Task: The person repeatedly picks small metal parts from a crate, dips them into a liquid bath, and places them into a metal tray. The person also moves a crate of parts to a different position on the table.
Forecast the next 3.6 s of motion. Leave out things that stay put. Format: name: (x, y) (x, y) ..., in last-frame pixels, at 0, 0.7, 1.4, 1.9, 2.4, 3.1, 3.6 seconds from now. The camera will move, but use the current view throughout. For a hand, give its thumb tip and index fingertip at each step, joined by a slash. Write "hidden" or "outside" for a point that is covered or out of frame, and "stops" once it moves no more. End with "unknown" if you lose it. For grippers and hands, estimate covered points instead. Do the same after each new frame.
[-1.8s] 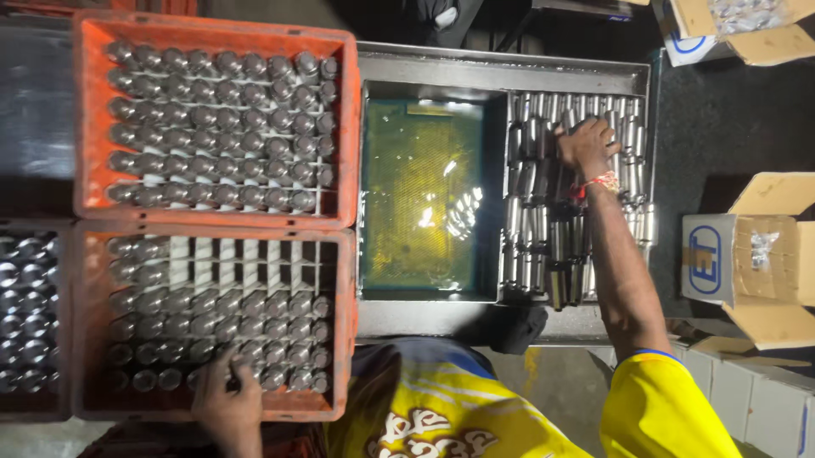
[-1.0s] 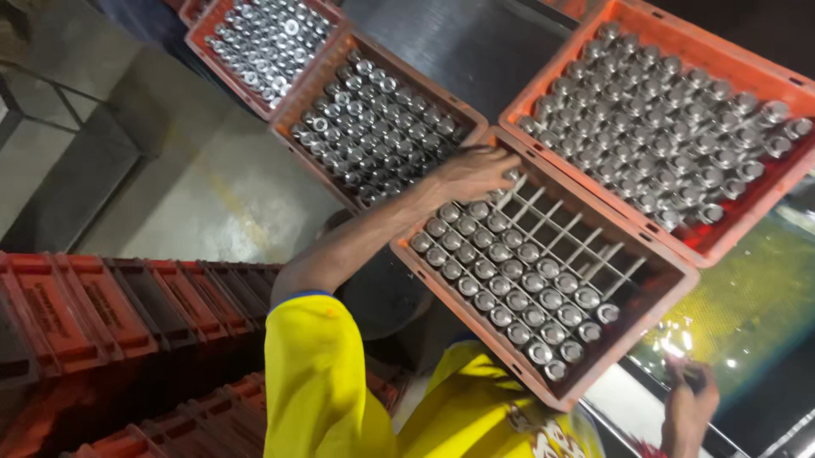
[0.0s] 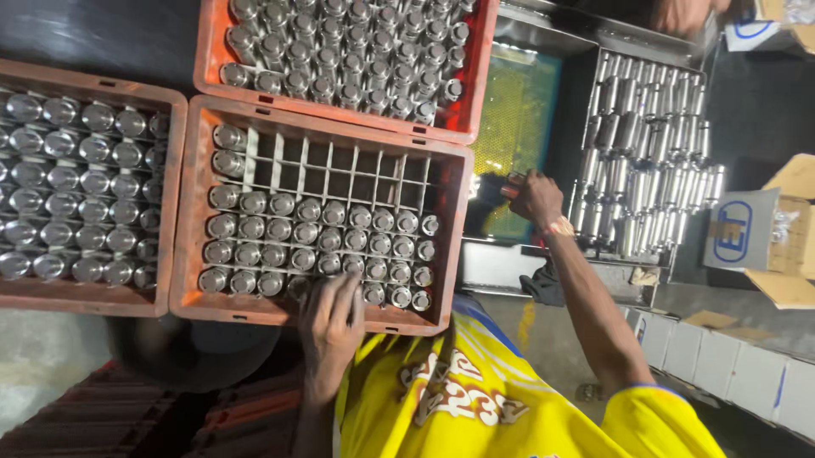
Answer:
bunch of steel cylindrical pins: (513, 187) (497, 181) (677, 239) (687, 230) hidden hidden hidden
bunch of steel cylindrical pins: (229, 149) (229, 149) (229, 149) (229, 149) (229, 149) (221, 143) (351, 212)
left hand: (359, 287)/(360, 267) (334, 284)/(336, 269) unknown
right hand: (511, 193)/(528, 173) (489, 204)/(510, 176) (660, 245)/(673, 245) (681, 226)/(686, 223) (554, 237)/(558, 234) (494, 252)/(498, 251) (381, 270)/(407, 201)

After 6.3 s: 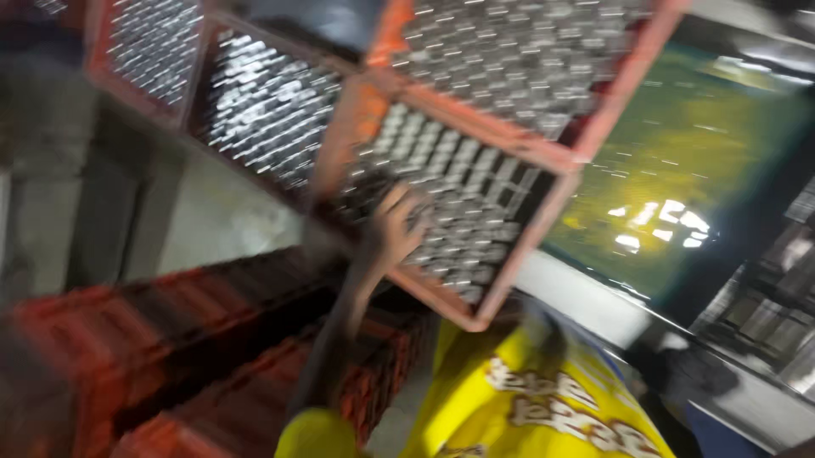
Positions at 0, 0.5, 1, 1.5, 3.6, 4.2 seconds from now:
bunch of steel cylindrical pins: hidden (502, 229) (505, 242) (644, 236) outside (675, 432)
left hand: (425, 217)/(424, 199) (475, 257)/(509, 252) (476, 268)/(511, 254) (470, 267)/(471, 223) unknown

